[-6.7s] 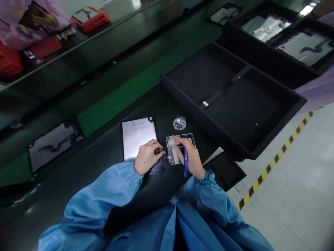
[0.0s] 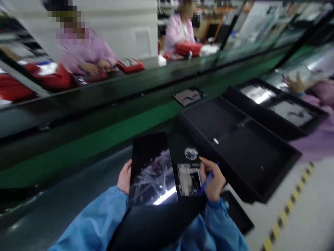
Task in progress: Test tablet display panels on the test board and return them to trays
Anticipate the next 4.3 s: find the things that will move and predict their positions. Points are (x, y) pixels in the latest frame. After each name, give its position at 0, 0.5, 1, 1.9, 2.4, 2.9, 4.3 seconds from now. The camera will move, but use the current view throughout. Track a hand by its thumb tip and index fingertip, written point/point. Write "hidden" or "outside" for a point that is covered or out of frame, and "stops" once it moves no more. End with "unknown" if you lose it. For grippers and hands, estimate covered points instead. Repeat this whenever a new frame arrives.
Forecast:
tablet display panel: (152, 171) (147, 165) (150, 165) (151, 163) (154, 163) (155, 165) (159, 173)
blue pen: (208, 180) (202, 180) (200, 182) (171, 183) (184, 153) (189, 185) (176, 139)
clear protective film: (152, 171) (147, 165) (150, 165) (151, 163) (154, 162) (151, 162) (144, 136)
right hand: (203, 164)/(201, 160) (196, 169)/(193, 170) (194, 170)/(191, 173) (157, 176)/(176, 152) (175, 143)/(178, 139) (171, 174)/(175, 177) (166, 133)/(162, 125)

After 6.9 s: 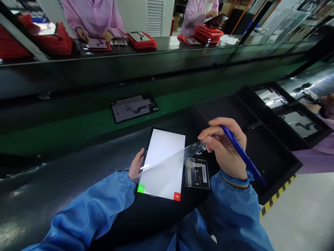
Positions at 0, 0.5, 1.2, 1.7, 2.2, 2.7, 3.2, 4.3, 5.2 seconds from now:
blue pen: (242, 153) (196, 142) (203, 150) (212, 154) (197, 150) (190, 151) (166, 174) (206, 156) (194, 124)
clear protective film: (168, 162) (162, 155) (164, 175) (160, 163) (161, 162) (162, 162) (162, 160) (166, 164) (150, 141)
left hand: (146, 150)/(154, 149) (146, 151)/(160, 154) (146, 149)/(159, 150) (145, 150)/(157, 150) (145, 150)/(157, 152) (145, 153)/(154, 154) (145, 152)/(153, 151) unknown
right hand: (197, 136)/(201, 123) (183, 131)/(183, 123) (185, 135)/(188, 132) (189, 135)/(193, 131) (181, 135)/(184, 132) (182, 135)/(184, 131) (153, 176)/(152, 164) (189, 143)/(194, 148) (178, 116)/(170, 116)

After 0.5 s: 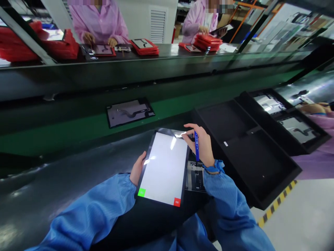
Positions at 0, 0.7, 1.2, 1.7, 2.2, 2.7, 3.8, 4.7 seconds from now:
blue pen: (197, 146) (204, 155) (213, 158) (198, 154) (191, 155) (167, 177) (207, 160) (195, 128)
clear protective film: (163, 159) (166, 179) (162, 167) (162, 166) (163, 165) (163, 164) (167, 167) (152, 145)
left hand: (148, 155)/(161, 157) (147, 152)/(160, 154) (146, 153)/(158, 154) (147, 154)/(158, 156) (146, 156)/(155, 158) (146, 156)/(154, 154) unknown
right hand: (184, 135)/(184, 128) (186, 139)/(190, 136) (190, 139)/(194, 136) (183, 139)/(185, 136) (183, 139)/(185, 135) (154, 180)/(153, 168) (190, 147)/(195, 152) (179, 120)/(172, 121)

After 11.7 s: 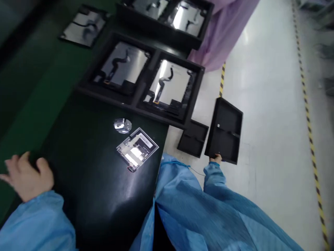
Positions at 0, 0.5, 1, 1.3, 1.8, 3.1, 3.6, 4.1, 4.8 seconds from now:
blue pen: hidden hidden (208, 118) (192, 117) (193, 116) (119, 190) (118, 195) (101, 181) (78, 179)
tablet display panel: (171, 87) (171, 87) (171, 87) (175, 86) hidden (84, 180) (84, 176) (87, 176) (70, 194)

